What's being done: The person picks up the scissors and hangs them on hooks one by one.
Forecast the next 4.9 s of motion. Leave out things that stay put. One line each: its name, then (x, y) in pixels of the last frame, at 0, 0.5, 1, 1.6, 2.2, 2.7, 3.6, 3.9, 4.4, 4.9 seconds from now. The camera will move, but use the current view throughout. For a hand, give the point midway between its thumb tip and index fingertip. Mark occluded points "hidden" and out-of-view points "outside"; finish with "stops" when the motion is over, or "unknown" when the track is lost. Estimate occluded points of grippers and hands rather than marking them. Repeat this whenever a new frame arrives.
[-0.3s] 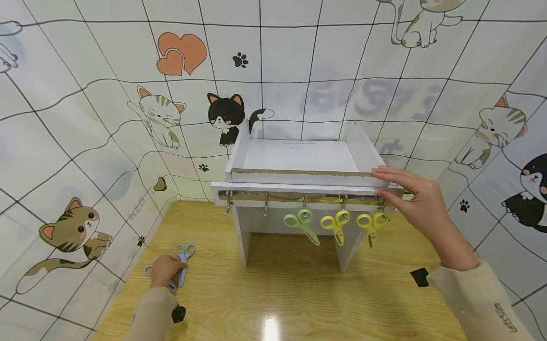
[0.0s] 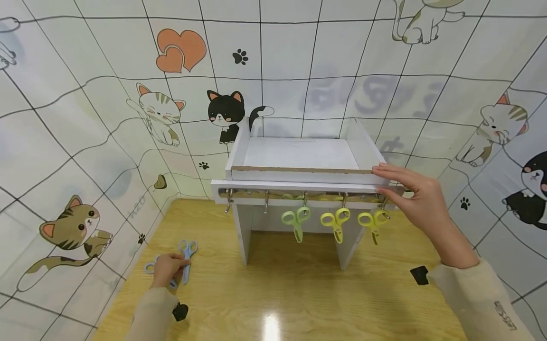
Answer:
light blue scissors: (187, 260) (189, 254) (184, 224) (185, 202) (207, 209) (248, 231) (264, 219) stops
left hand: (190, 263) (192, 255) (188, 227) (189, 207) (211, 218) (249, 240) (253, 240) (238, 244) (202, 241) (174, 251)

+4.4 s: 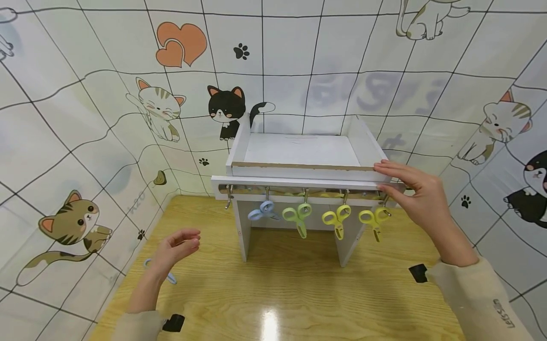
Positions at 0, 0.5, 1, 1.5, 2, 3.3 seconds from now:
light blue scissors: (162, 269) (162, 269) (162, 269) (160, 266) (161, 269) (222, 221)
left hand: (202, 237) (174, 247) (156, 264) (165, 272) (166, 274) (223, 223)

